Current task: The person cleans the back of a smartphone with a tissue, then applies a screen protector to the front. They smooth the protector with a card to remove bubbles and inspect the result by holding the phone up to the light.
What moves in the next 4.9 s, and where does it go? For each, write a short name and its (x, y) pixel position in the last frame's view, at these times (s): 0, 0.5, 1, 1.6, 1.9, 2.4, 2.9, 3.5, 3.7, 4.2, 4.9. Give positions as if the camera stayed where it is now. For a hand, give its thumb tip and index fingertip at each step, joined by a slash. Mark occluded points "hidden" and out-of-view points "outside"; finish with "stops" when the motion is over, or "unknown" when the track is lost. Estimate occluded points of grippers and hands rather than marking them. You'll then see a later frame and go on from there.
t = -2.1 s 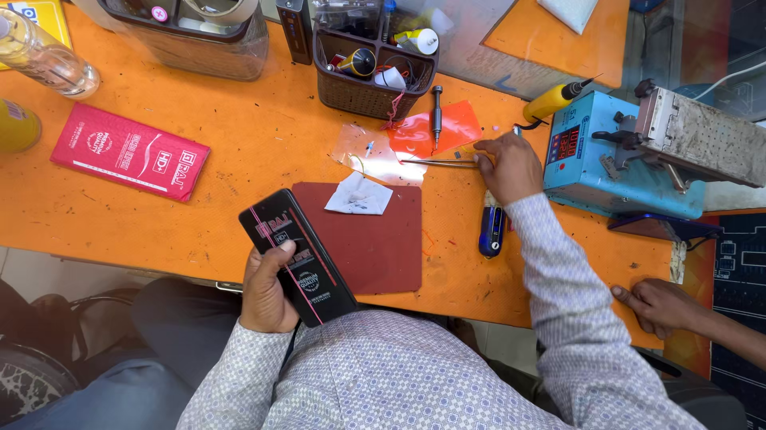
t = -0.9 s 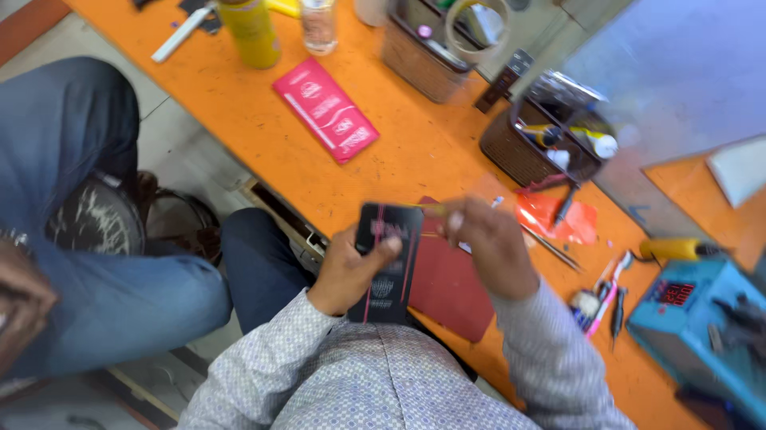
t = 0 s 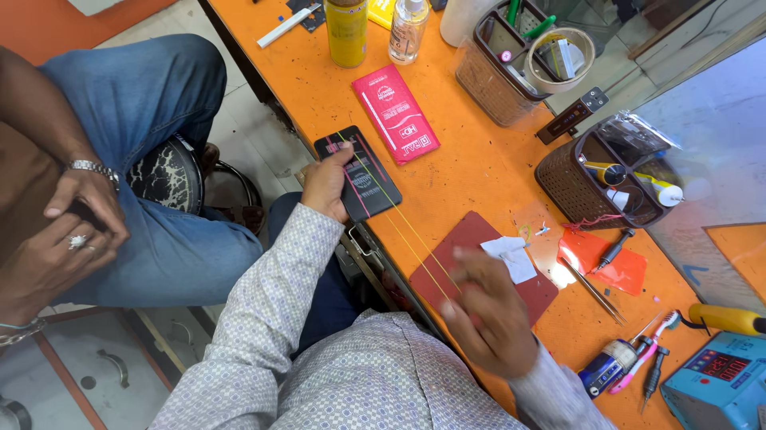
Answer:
black smartphone with printed screen film: (358, 173) (377, 173) (418, 257) (432, 280) (425, 255) (439, 256) (443, 264) (434, 254) stops
white tissue: (510, 258) (510, 258) (510, 258) (510, 258) (510, 258) (510, 258) (518, 249) (607, 201) stops
yellow rubber band: (401, 225) (408, 217) (438, 257) (445, 284) (433, 255) (452, 258) (458, 266) (448, 256) stops
pink rubber band: (349, 180) (369, 179) (408, 253) (419, 276) (411, 252) (428, 256) (434, 264) (424, 255) stops
left hand: (347, 143)/(353, 146) (372, 145)/(368, 133) (444, 247)/(438, 229) (445, 254)/(455, 246) (425, 232)/(430, 222) (447, 237)/(446, 221) (456, 254)/(455, 228) (417, 215)/(442, 216) (398, 206)/(446, 213) (398, 202)/(461, 212) (393, 196)/(466, 208)
right hand: (448, 304)/(464, 310) (424, 272)/(426, 222) (442, 243)/(445, 210) (506, 220)/(487, 231) (447, 291)/(461, 261) (470, 284)/(477, 262) (539, 266)/(541, 257) (476, 287)/(462, 268) (452, 309)/(453, 262) (469, 300)/(448, 278) (450, 316)/(442, 273)

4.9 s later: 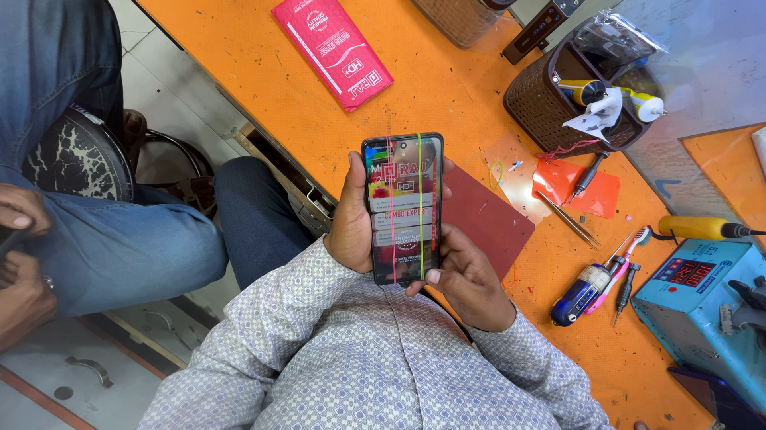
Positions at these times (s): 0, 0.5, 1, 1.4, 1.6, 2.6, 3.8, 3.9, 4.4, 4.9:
yellow rubber band: (421, 208) (420, 211) (423, 212) (419, 215) (417, 217) (411, 209) (416, 206) (416, 205) (416, 203) (426, 139)
left hand: (346, 151)/(433, 152) (346, 152)/(435, 162) (346, 158)/(433, 155) (339, 155)/(431, 155) (336, 155)/(431, 157) (324, 154)/(419, 144) (325, 154)/(417, 149) (327, 154)/(418, 147) (327, 150)/(414, 143) (337, 145)/(431, 145)
right hand: (430, 272)/(416, 226) (431, 275)/(415, 234) (430, 278)/(417, 237) (428, 280)/(413, 241) (427, 284)/(413, 246) (423, 286)/(441, 225) (427, 291)/(449, 229) (430, 289)/(448, 227) (437, 286)/(447, 226) (448, 265)/(449, 220)

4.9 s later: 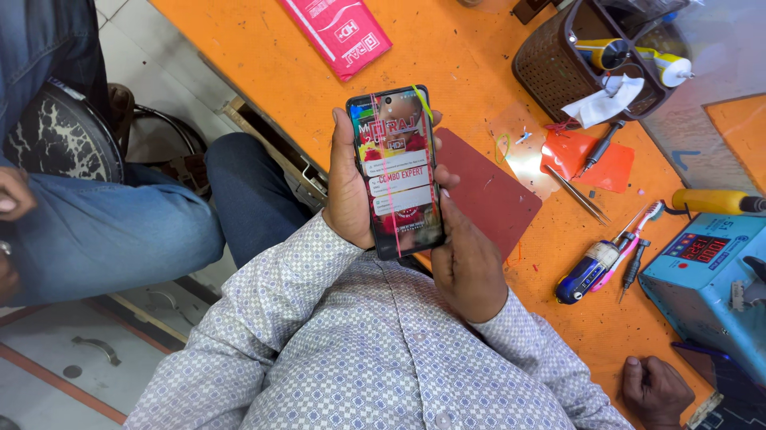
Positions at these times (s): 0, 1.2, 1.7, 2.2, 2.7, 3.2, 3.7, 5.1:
black smartphone with printed screen film: (397, 173) (403, 105) (416, 113) (483, 156) (451, 162) (447, 166) (448, 202) (473, 218)
yellow rubber band: (424, 105) (524, 50) stops
pink rubber band: (385, 176) (397, 120) (408, 105) (419, 91) stops
left hand: (326, 112)/(428, 111) (367, 78)/(399, 37) (392, 72)/(422, 55) (432, 95)/(440, 93) (395, 68)/(495, 85) (392, 70)/(497, 99) (408, 107)/(486, 140) (432, 154)/(482, 122)
right hand: (447, 240)/(448, 193) (442, 184)/(460, 173) (462, 172)/(471, 165) (501, 181)/(501, 170) (459, 235)/(475, 168) (449, 244)/(475, 175) (495, 208)/(417, 197) (520, 202)/(446, 200)

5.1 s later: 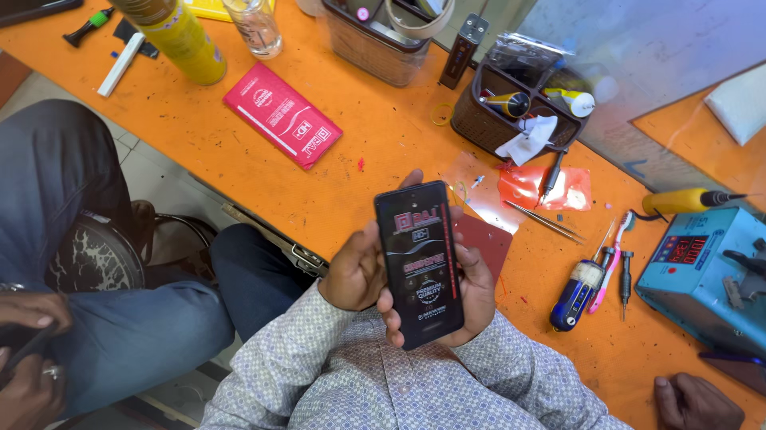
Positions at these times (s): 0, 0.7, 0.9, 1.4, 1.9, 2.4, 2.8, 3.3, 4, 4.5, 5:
left hand: (364, 218)/(414, 180) (381, 252)/(423, 229) (371, 250)/(441, 227) (373, 236)/(434, 218) (367, 243)/(428, 221) (366, 244)/(435, 222) (367, 250)/(426, 219) (370, 253)/(432, 219) (367, 250)/(431, 223) (370, 247)/(433, 223) (367, 249)/(428, 227)

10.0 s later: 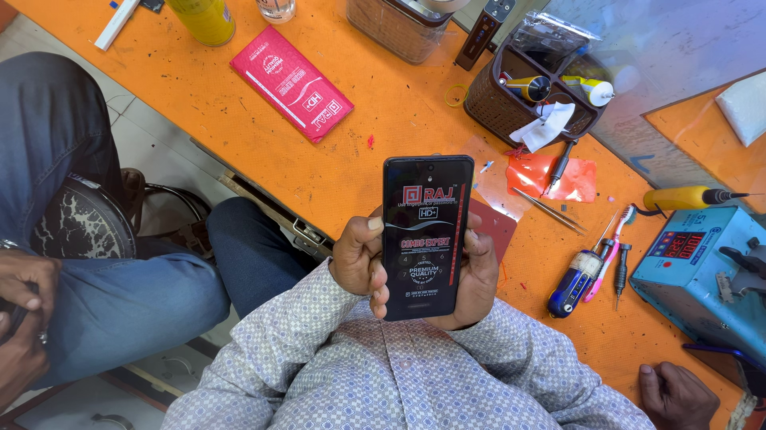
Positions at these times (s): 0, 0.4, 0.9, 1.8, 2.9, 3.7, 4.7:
black smartphone with printed screen film: (426, 238) (426, 238) (425, 237) (425, 234) (414, 221) (419, 236) (416, 235)
left hand: (382, 218)/(444, 199) (377, 218)/(444, 202) (381, 213)/(449, 193) (378, 223)/(435, 197) (371, 195)/(426, 182) (372, 199)/(447, 190) (369, 212)/(443, 196)
right hand: (476, 228)/(395, 222) (476, 228)/(396, 222) (477, 231)/(389, 220) (475, 225)/(400, 215) (455, 209)/(446, 197) (467, 230)/(430, 219) (467, 221)/(390, 213)

